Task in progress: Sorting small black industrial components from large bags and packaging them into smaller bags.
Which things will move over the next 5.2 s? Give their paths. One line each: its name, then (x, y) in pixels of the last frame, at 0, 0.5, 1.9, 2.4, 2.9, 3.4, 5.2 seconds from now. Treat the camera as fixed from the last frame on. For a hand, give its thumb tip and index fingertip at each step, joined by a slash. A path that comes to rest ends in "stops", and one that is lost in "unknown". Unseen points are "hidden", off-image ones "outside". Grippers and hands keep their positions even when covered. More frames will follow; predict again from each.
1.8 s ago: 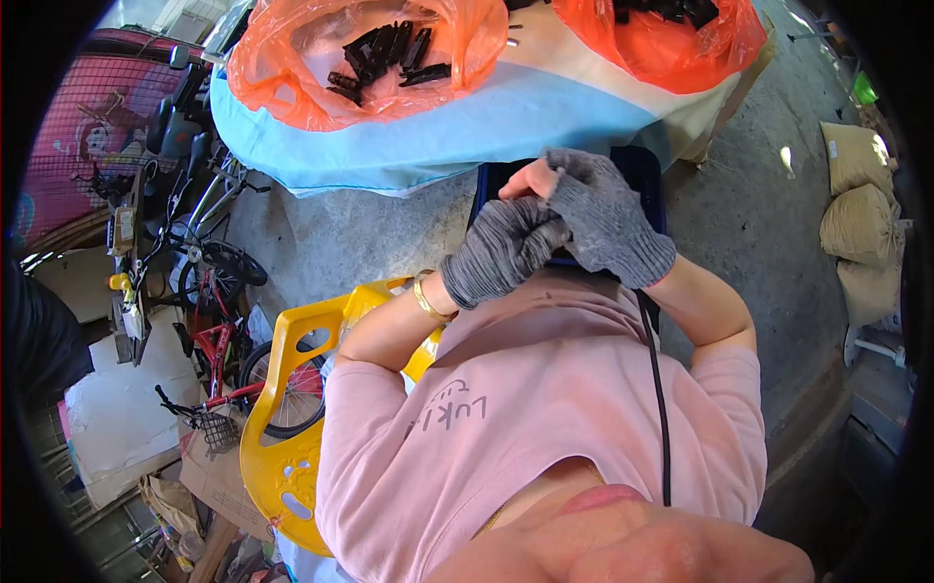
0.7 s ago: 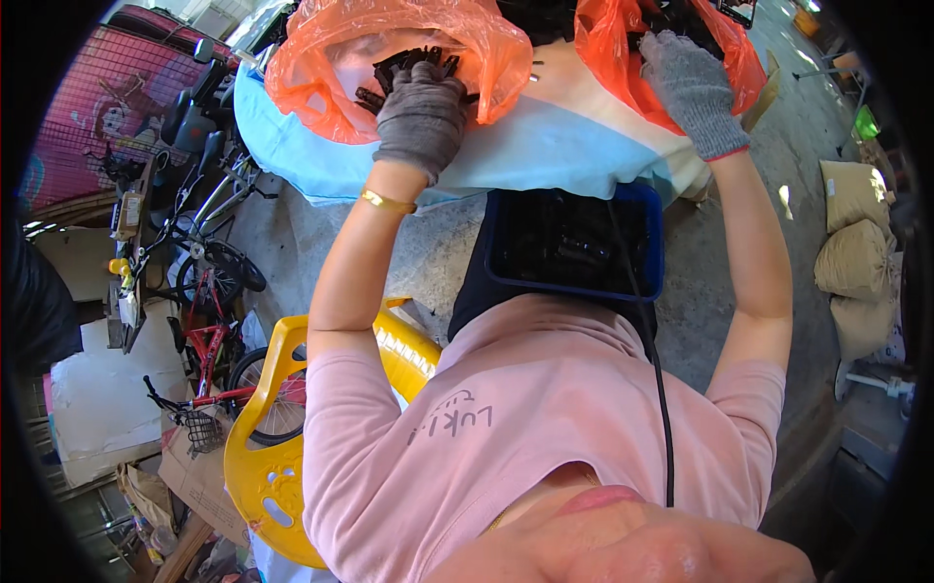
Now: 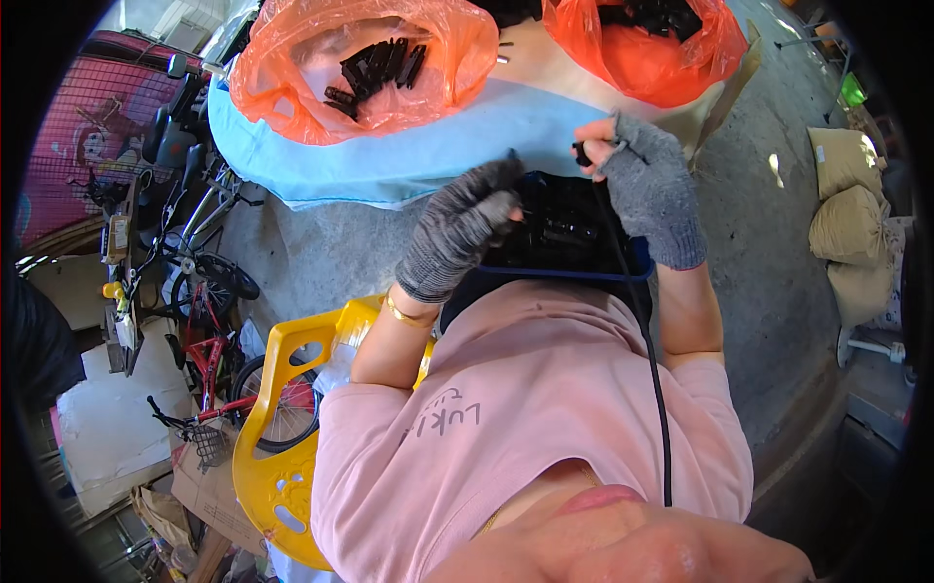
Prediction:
long black plastic component: (511, 157) (537, 197) hidden hidden hidden hidden hidden
small black clip: (581, 153) (562, 188) hidden hidden hidden hidden hidden
long black plastic component: hidden hidden hidden hidden (435, 66) (411, 109) hidden
left hand: (498, 187)/(506, 165) (533, 215)/(540, 202) (561, 239)/(567, 228) (488, 180)/(486, 158) (441, 73)/(418, 66) (385, 127)/(410, 107) (564, 241)/(568, 224)
right hand: (592, 139)/(582, 134) (569, 176)/(565, 175) (542, 172)/(518, 189) (645, 21)/(653, 8) (621, 59)/(621, 38) (634, 75)/(639, 58) (539, 173)/(519, 199)

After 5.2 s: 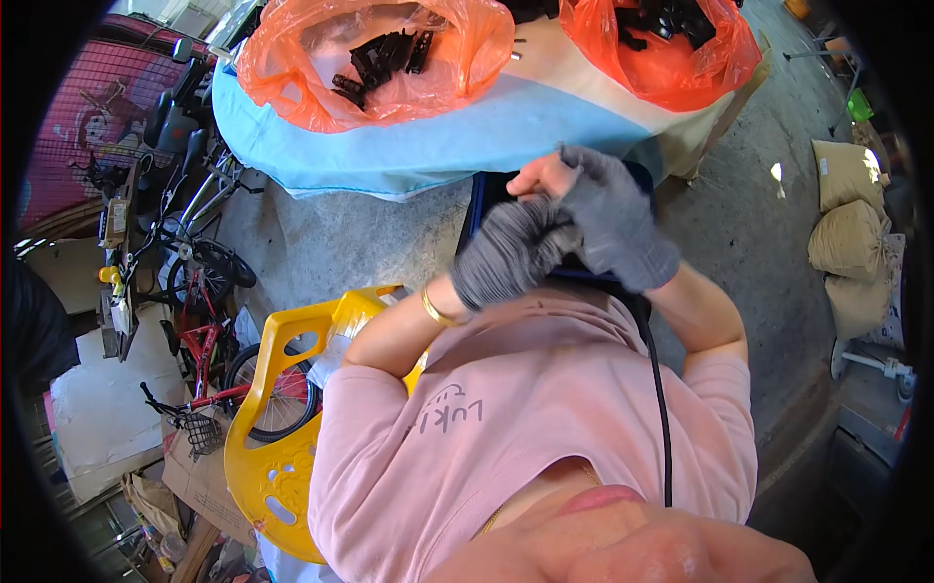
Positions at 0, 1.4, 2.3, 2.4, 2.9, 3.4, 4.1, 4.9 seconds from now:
long black plastic component: (419, 52) (419, 48) (540, 207) (540, 207) (539, 208) hidden hidden hidden
small black clip: hidden (654, 85) (559, 198) (557, 198) (556, 206) hidden hidden hidden
left hand: (569, 241)/(575, 224) (429, 72)/(422, 59) (530, 221)/(540, 204) (527, 221)/(537, 206) (528, 222)/(535, 212) (567, 244)/(574, 234) (409, 50)/(403, 40) (437, 101)/(446, 81)
right hand: (549, 171)/(527, 197) (655, 83)/(661, 78) (565, 181)/(569, 187) (566, 186)/(570, 189) (566, 190)/(564, 195) (546, 182)/(529, 203) (655, 25)/(666, 16) (649, 66)/(646, 44)

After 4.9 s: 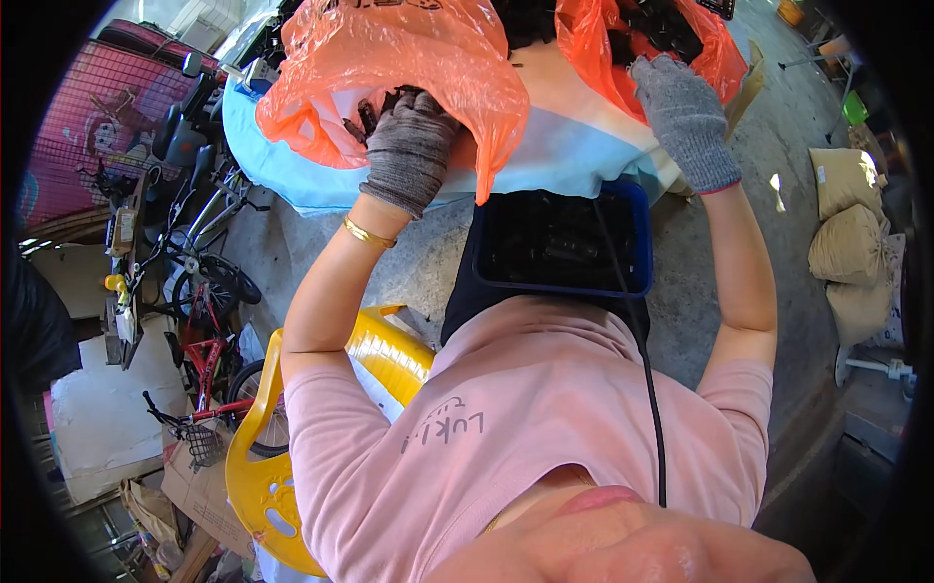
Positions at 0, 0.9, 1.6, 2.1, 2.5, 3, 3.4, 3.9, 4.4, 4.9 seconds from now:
light orange plastic bag: (394, 80) (395, 107) (395, 107) (395, 107) (395, 107) (395, 107) (395, 107) (390, 102) (401, 79) (398, 82)
long black plastic component: hidden (535, 244) (539, 230) (532, 234) (533, 231) (565, 253) hidden hidden hidden hidden
small black clip: hidden (563, 245) (560, 226) (551, 228) (554, 225) hidden hidden hidden hidden hidden
long black plastic component: hidden (432, 111) (432, 111) (432, 111) (432, 111) (432, 111) (432, 111) (435, 101) (432, 125) (429, 148)
left hand: (439, 128)/(447, 108) (518, 264)/(510, 239) (530, 247)/(538, 224) (526, 250)/(535, 230) (520, 245)/(532, 228) (557, 268)/(564, 256) (566, 280)/(566, 247) (439, 109)/(434, 103) (425, 109)/(421, 99) (418, 166)/(428, 138)
right hand: (640, 88)/(637, 67) (577, 242)/(563, 233) (571, 217)/(564, 216) (562, 217)/(554, 222) (565, 211)/(555, 218) (563, 182)/(527, 204) (615, 98)/(621, 88) (624, 64)/(637, 57) (636, 74)/(639, 59) (643, 92)/(649, 77)

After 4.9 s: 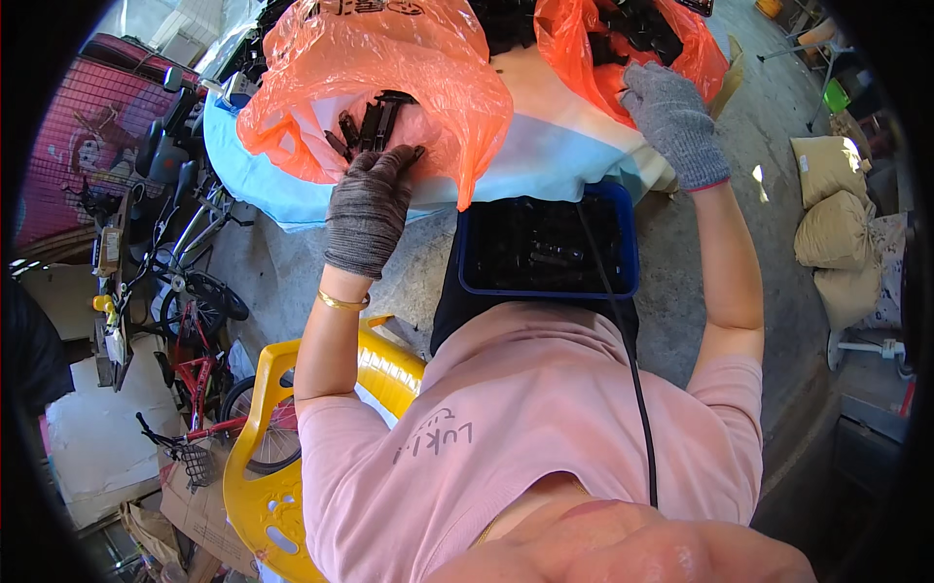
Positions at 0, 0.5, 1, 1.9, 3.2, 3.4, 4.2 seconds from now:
light orange plastic bag: (376, 90) (377, 97) (377, 97) (377, 97) (376, 121) stops
long black plastic component: (410, 157) (477, 252) (523, 256) (528, 252) hidden hidden hidden
long black plastic component: (397, 96) (397, 96) (397, 96) (397, 96) (395, 116) (395, 119) (531, 240)
left hand: (400, 176)/(408, 147) (455, 261)/(471, 232) (510, 272)/(524, 248) (518, 260)/(527, 253) (407, 92)/(396, 84) (391, 99)/(380, 91) (523, 248)/(527, 238)
right hand: (624, 91)/(629, 76) (554, 246)/(549, 236) (553, 231)/(550, 235) (545, 205)/(533, 225) (620, 49)/(624, 46) (642, 54)/(642, 52) (564, 224)/(552, 217)

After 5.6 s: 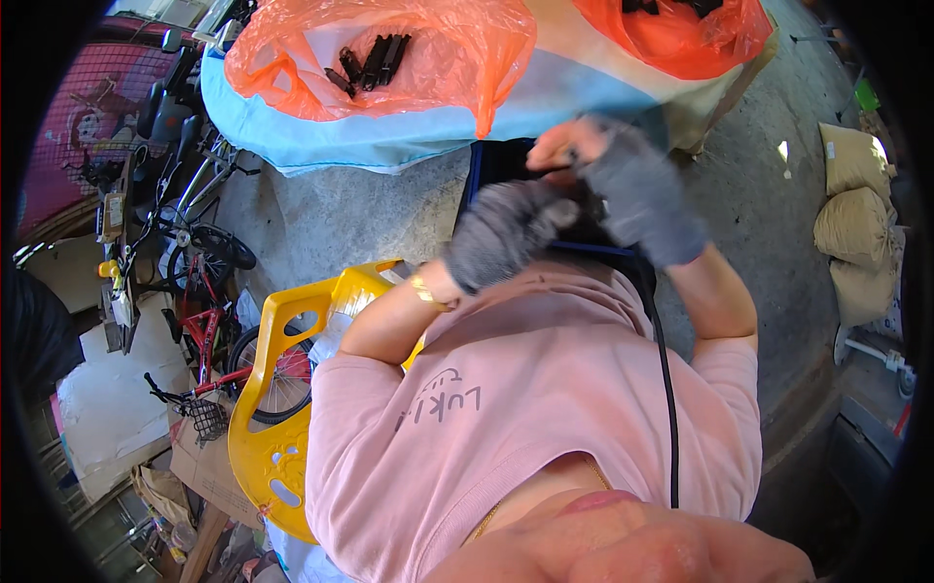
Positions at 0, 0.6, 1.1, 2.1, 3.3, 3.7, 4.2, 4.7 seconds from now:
long black plastic component: (395, 58) (395, 58) (400, 49) hidden (548, 184) (544, 183) hidden hidden
small black clip: hidden hidden hidden (617, 109) (572, 175) (565, 179) hidden hidden
left hand: (565, 213)/(570, 203) (558, 233)/(565, 198) (405, 54)/(391, 50) (397, 73)/(398, 58) (529, 200)/(541, 183) (529, 197)/(538, 182) (574, 222)/(586, 205) (576, 218)/(574, 182)
right hand: (565, 153)/(549, 162) (670, 9)/(679, 1) (654, 8)/outside (625, 118)/(622, 96) (588, 159)/(575, 164) (578, 166)/(566, 168) (581, 145)/(533, 164) (637, 1)/outside

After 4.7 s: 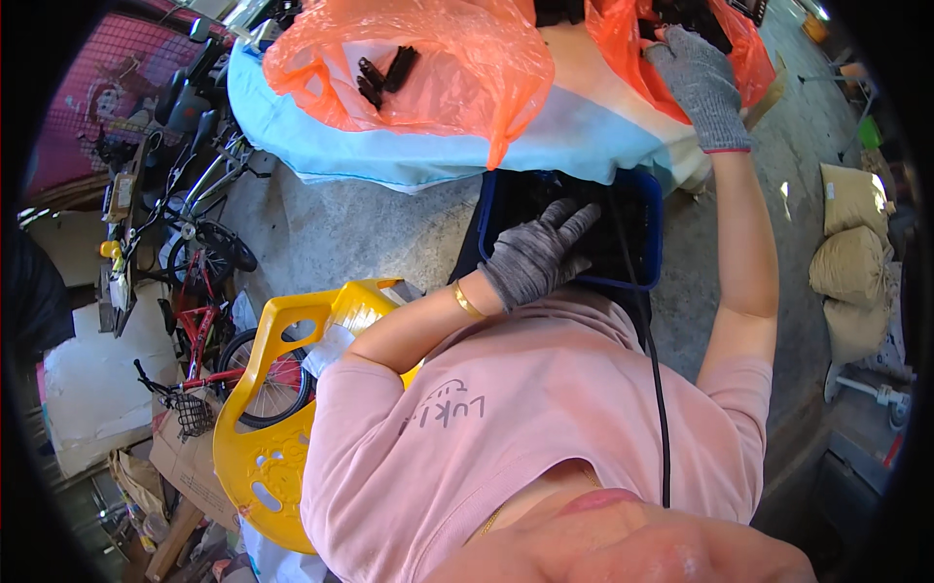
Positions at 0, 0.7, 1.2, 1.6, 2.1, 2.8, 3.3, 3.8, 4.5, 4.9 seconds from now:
light orange plastic bag: (409, 64) (406, 50) (418, 44) (418, 60) (418, 60) (418, 60) (418, 60) (418, 60) (418, 60) (440, 89)
long black plastic component: (400, 69) hidden hidden (400, 108) (548, 223) (570, 236) hidden hidden hidden hidden
small black clip: hidden hidden hidden (602, 192) (571, 212) (597, 237) hidden hidden hidden hidden
long black plastic component: hidden hidden hidden (455, 74) (455, 74) (455, 74) (455, 74) (455, 74) (449, 106) hidden
left hand: (581, 250)/(582, 215) (421, 48)/(415, 36) (413, 77)/(423, 71) (400, 139)/(401, 116) (531, 234)/(540, 215) (555, 245)/(566, 235) (577, 258)/(580, 232) (430, 79)/(426, 74) (432, 114)/(431, 99) (516, 215)/(524, 203)
right hand: (655, 45)/(663, 37) (670, 88)/(672, 74) (665, 111)/(672, 101) (611, 197)/(606, 184) (585, 202)/(570, 207) (592, 185)/(560, 199) (644, 110)/(643, 98) (642, 40)/(649, 36) (658, 75)/(656, 59) (611, 153)/(600, 149)

